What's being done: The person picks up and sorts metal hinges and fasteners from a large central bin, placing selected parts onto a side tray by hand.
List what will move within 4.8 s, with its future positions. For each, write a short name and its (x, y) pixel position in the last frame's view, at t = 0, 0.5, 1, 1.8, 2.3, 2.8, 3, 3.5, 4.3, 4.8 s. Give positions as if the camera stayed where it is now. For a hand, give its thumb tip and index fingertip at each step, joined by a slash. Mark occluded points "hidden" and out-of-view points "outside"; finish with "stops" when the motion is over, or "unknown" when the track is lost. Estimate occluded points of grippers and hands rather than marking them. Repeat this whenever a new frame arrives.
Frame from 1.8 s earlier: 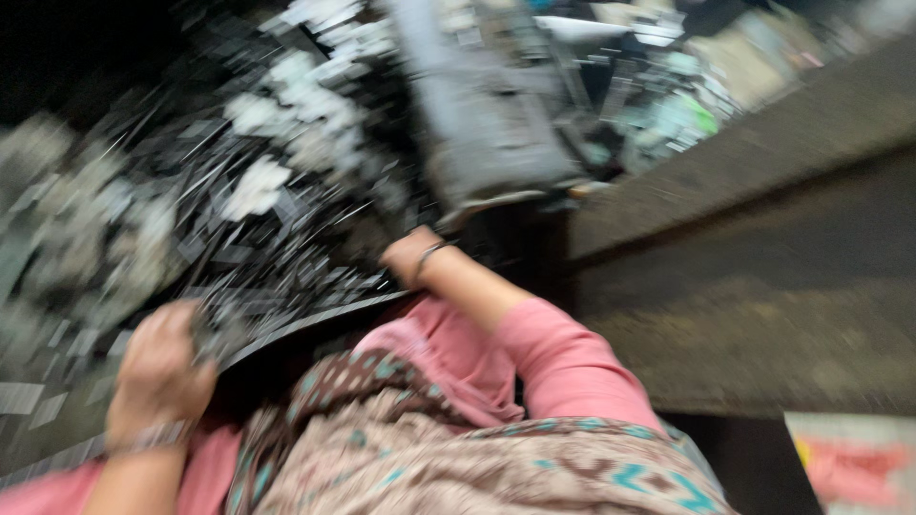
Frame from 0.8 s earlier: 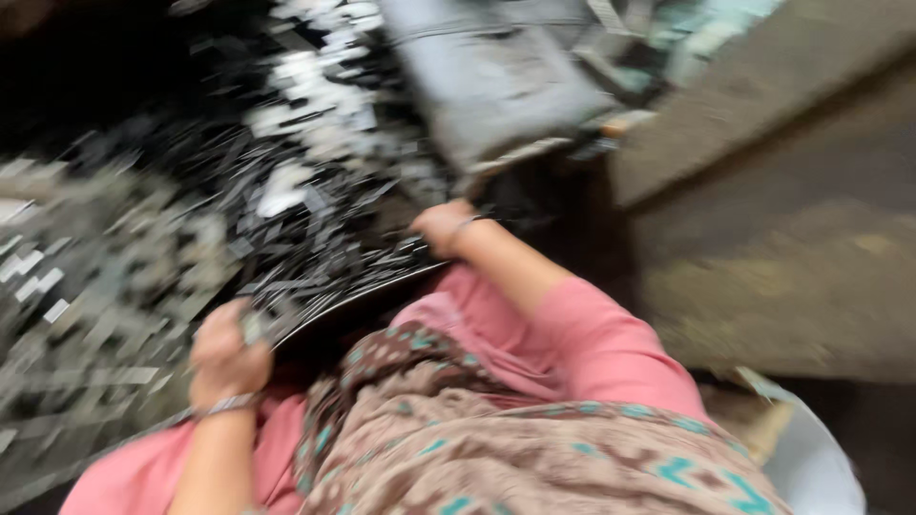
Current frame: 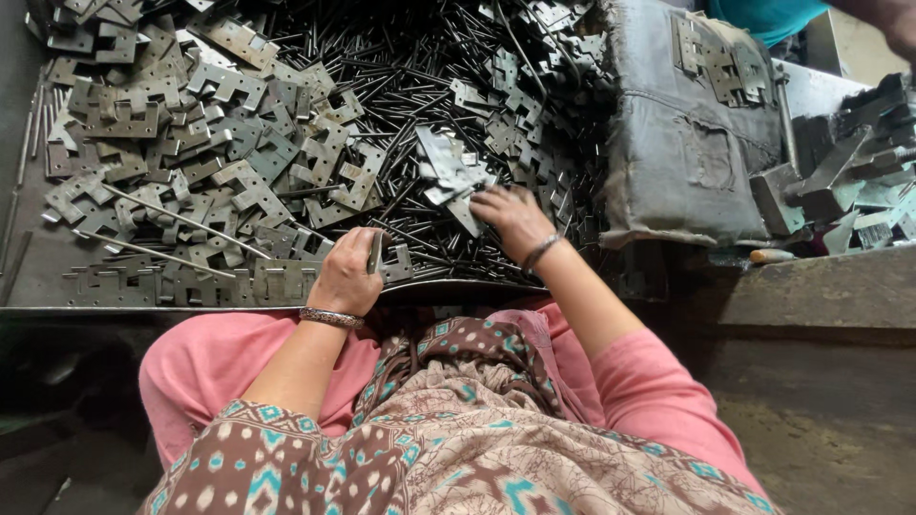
steel hinge leaf: (374, 253) (343, 217) (353, 238) (744, 133) (683, 158) (683, 158) (683, 158) hidden hidden hidden
steel hinge leaf: hidden (467, 205) (478, 181) (763, 123) (694, 158) (694, 158) (694, 158) hidden hidden hidden
bunch of shiny hinge leaves: (455, 179) (448, 154) stops
steel hinge leaf: hidden hidden hidden hidden hidden hidden (444, 225) (301, 217) (401, 239) (647, 152)
steel hinge leaf: hidden hidden hidden hidden hidden hidden (461, 221) (459, 200) (407, 234) (662, 144)
left hand: (369, 256)/(382, 235) (354, 225)/(358, 205) (356, 208)/(378, 192) (392, 272)/(389, 240) (393, 212)/(398, 198) (420, 233)/(422, 224) (423, 231)/(425, 228) (308, 177)/(322, 172) (407, 226)/(417, 220) (322, 244)/(315, 240)
right hand: (506, 227)/(470, 209) (459, 236)/(476, 207) (489, 217)/(484, 191) (747, 149)/(771, 112) (502, 221)/(497, 178) (473, 222)/(465, 209) (469, 237)/(461, 202) (493, 198)/(483, 183) (441, 252)/(418, 204) (659, 162)/(676, 124)

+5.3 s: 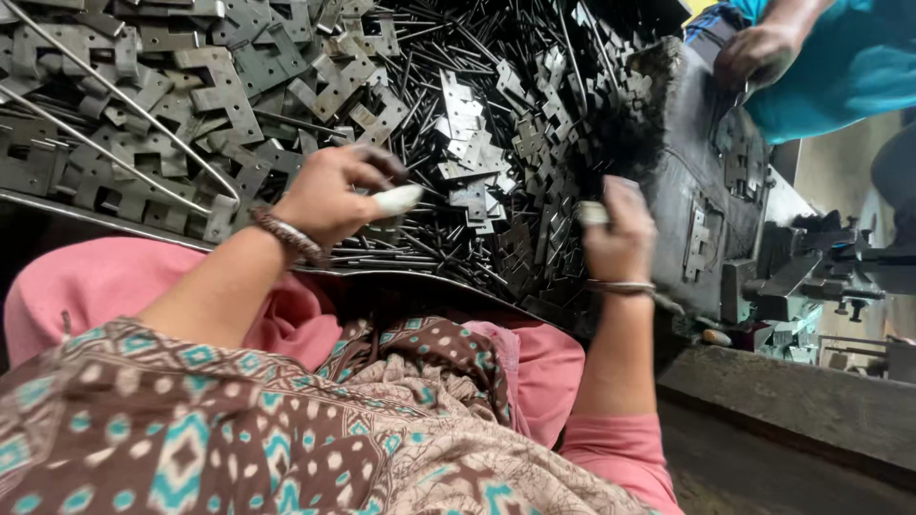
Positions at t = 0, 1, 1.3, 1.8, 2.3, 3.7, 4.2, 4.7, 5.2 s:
steel hinge leaf: hidden (394, 186) (355, 211) (355, 211) (386, 222) hidden hidden hidden hidden
steel hinge leaf: hidden hidden (312, 114) (413, 223) (541, 237) hidden hidden hidden hidden
steel hinge leaf: hidden (524, 241) (488, 256) (425, 248) (561, 240) hidden hidden hidden hidden
steel hinge leaf: hidden hidden hidden hidden hidden hidden hidden (373, 171) (408, 211)
steel hinge leaf: hidden hidden hidden hidden hidden (483, 191) (469, 222) (524, 215) (418, 233)
left hand: (402, 198)/(388, 192) (386, 187)/(383, 189) (340, 112)/(341, 117) (414, 207)/(437, 204) (385, 259)/(385, 213) (388, 235)/(389, 235) (390, 249)/(394, 245) (401, 162)/(412, 167) (419, 187)/(428, 202)
right hand: (593, 211)/(610, 187) (514, 236)/(519, 212) (502, 275)/(505, 238) (444, 267)/(449, 231) (570, 274)/(578, 243) (497, 233)/(482, 206) (516, 219)/(519, 210) (536, 253)/(540, 228) (421, 265)/(414, 226)

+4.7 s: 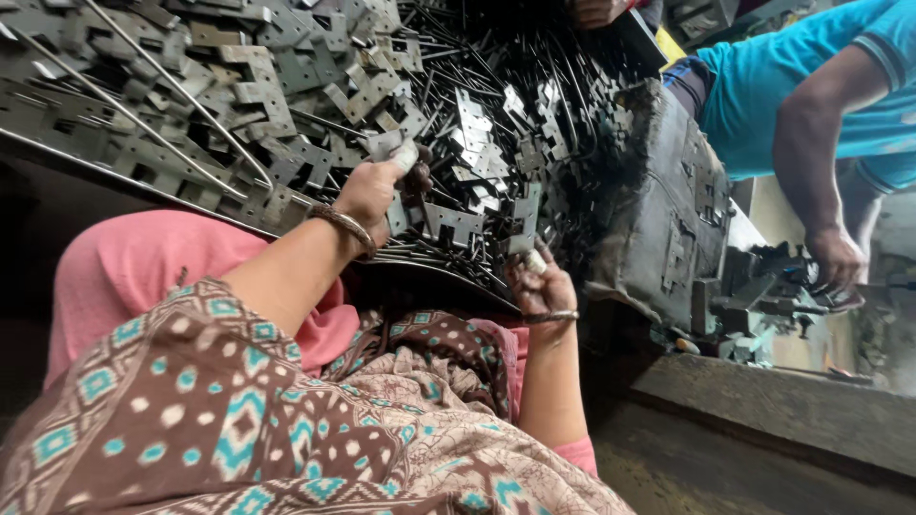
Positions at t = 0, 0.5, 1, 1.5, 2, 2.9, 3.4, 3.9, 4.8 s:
steel hinge leaf: (392, 172) (428, 209) (675, 213) (658, 240) stops
steel hinge leaf: (525, 222) (437, 231) (686, 212) (670, 245) stops
steel hinge leaf: hidden hidden hidden hidden hidden (441, 212) (403, 204) (519, 244) (620, 212)
steel hinge leaf: hidden hidden hidden (461, 215) (451, 242) (516, 255) (500, 233) (549, 247) (634, 217)
left hand: (418, 165)/(428, 170) (437, 188)/(443, 203) (321, 237)/(329, 213) (394, 160)/(378, 119) (388, 222)/(391, 192) (431, 199)/(430, 198) (431, 181)/(447, 174) (389, 199)/(379, 130) (353, 228)/(345, 178)
right hand: (535, 258)/(538, 235) (438, 262)/(436, 223) (676, 243)/(695, 218) (559, 215)/(569, 190) (448, 256)/(449, 232) (527, 266)/(531, 251) (506, 252)/(517, 210) (565, 270)/(562, 235) (604, 316)/(621, 300)

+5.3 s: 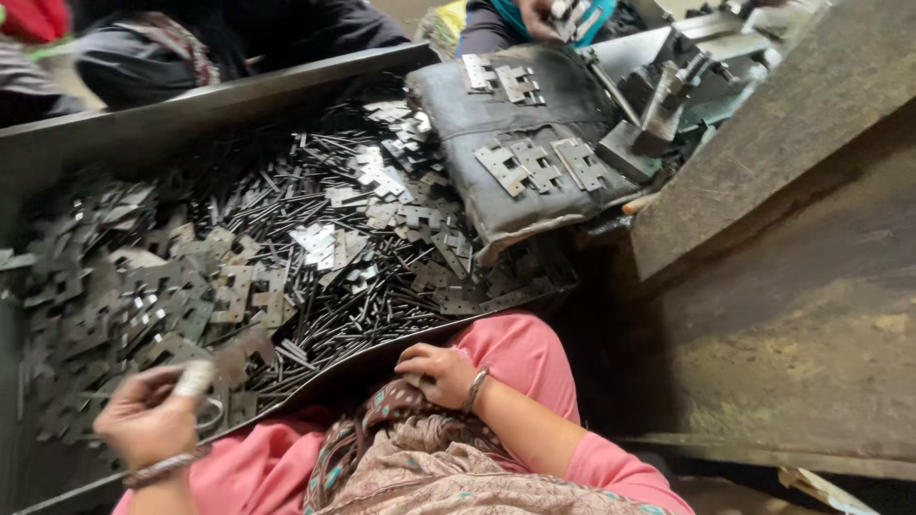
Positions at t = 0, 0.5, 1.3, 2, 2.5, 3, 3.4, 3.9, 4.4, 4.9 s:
steel hinge leaf: (229, 360) (46, 409) (155, 381) (148, 386) (147, 388) (173, 351) hidden hidden hidden hidden
steel hinge leaf: hidden hidden hidden hidden hidden hidden hidden (282, 325) (257, 328) (283, 335)
steel hinge leaf: hidden hidden hidden hidden hidden hidden hidden hidden (297, 313) (325, 279)
left hand: (196, 368)/(184, 370) (42, 409)/(22, 404) (182, 363)/(169, 357) (174, 371)/(158, 369) (178, 372)/(157, 365) (188, 339)/(182, 332) (287, 379)/(279, 371) (282, 386)/(288, 377) (266, 347)/(262, 335) (282, 314)/(289, 295)
right hand: (406, 380)/(397, 372) (401, 370)/(395, 363) (440, 323)/(437, 313) (445, 325)/(440, 313) (443, 324)/(436, 314) (458, 311)/(452, 303) (383, 322)/(371, 314) (333, 329)/(315, 318) (333, 308)/(309, 306) (349, 270)/(339, 245)

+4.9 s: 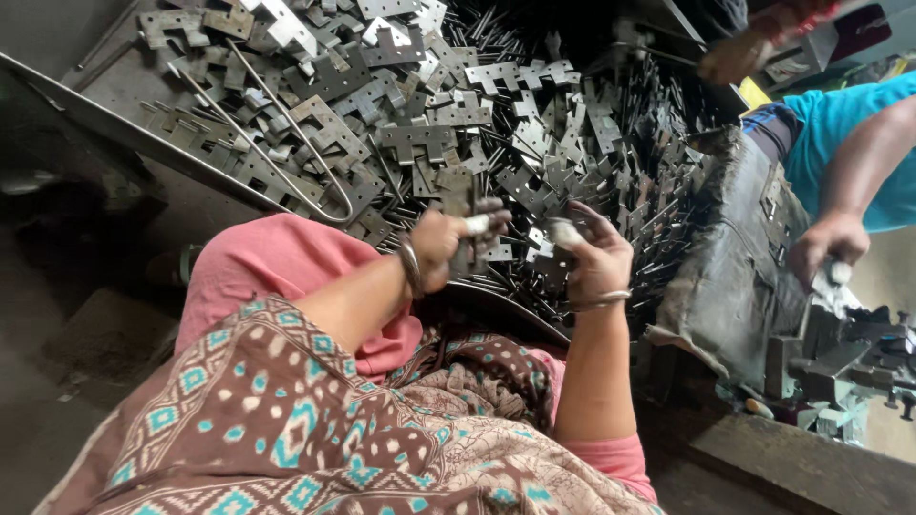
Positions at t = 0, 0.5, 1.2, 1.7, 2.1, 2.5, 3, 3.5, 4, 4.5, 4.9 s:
steel hinge leaf: (465, 229) (505, 242) (635, 278) (735, 306) (735, 306) hidden hidden hidden hidden hidden hidden
steel hinge leaf: (561, 236) (520, 242) (652, 281) (746, 308) (746, 308) hidden hidden hidden hidden hidden hidden
steel hinge leaf: hidden hidden (397, 190) (330, 91) hidden hidden hidden hidden hidden hidden hidden
steel hinge leaf: hidden hidden hidden hidden hidden (424, 162) (512, 241) (771, 282) (746, 293) stops
steel hinge leaf: hidden hidden hidden (451, 202) (555, 249) (582, 247) (525, 234) (782, 280) (759, 296) stops
steel hinge leaf: hidden hidden hidden hidden hidden hidden hidden hidden hidden (408, 148) (405, 202)
left hand: (481, 211)/(497, 201) (472, 243)/(453, 215) (403, 218)/(404, 178) (335, 113)/(327, 81) (405, 218)/(405, 218) (451, 174)/(453, 169) (518, 232)/(520, 230) (365, 225)/(350, 176) (415, 224)/(424, 185) (389, 217)/(382, 196) (374, 177)/(378, 157)
right hand: (562, 235)/(571, 204) (526, 249)/(525, 211) (705, 284)/(721, 259) (451, 230)/(453, 165) (550, 248)/(546, 231) (612, 268)/(600, 265) (524, 270)/(531, 243) (761, 287)/(783, 274) (558, 201)/(558, 169) (419, 180)/(397, 142) (431, 215)/(422, 191)

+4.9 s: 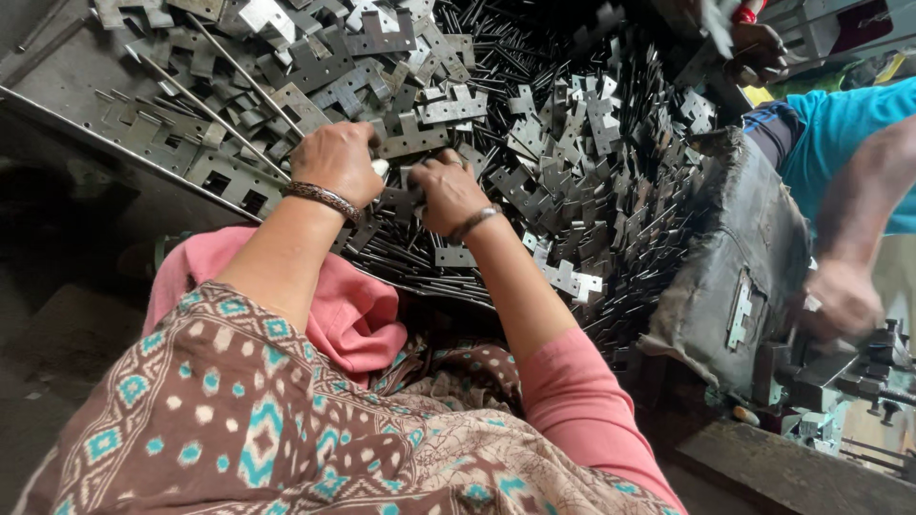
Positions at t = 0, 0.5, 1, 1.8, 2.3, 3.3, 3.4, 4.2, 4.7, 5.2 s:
steel hinge leaf: (401, 196) (576, 267) (453, 235) (470, 250) stops
steel hinge leaf: hidden (399, 137) (432, 130) (380, 149) (452, 204) (745, 295) hidden hidden hidden hidden
steel hinge leaf: hidden hidden (513, 185) (515, 180) (510, 238) (756, 295) hidden hidden hidden hidden
steel hinge leaf: hidden hidden hidden hidden hidden hidden hidden (570, 221) (538, 253) (564, 244)
steel hinge leaf: hidden hidden hidden hidden hidden hidden hidden hidden (435, 151) (443, 169)
left hand: (369, 170)/(374, 148) (440, 202)/(449, 184) (410, 119)/(412, 92) (386, 90)/(404, 97) (484, 205)/(485, 193) (421, 165)/(396, 124) (428, 164)/(405, 132) (450, 157)/(443, 146) (461, 150)/(456, 143) (443, 141)/(457, 129)
right hand: (426, 210)/(418, 185) (584, 263)/(593, 240) (481, 234)/(460, 207) (530, 211)/(511, 196) (512, 258)/(516, 233) (740, 302)/(766, 285) (702, 266)/(725, 246) (551, 217)/(562, 206) (565, 257)/(572, 245) (559, 268)/(570, 239)

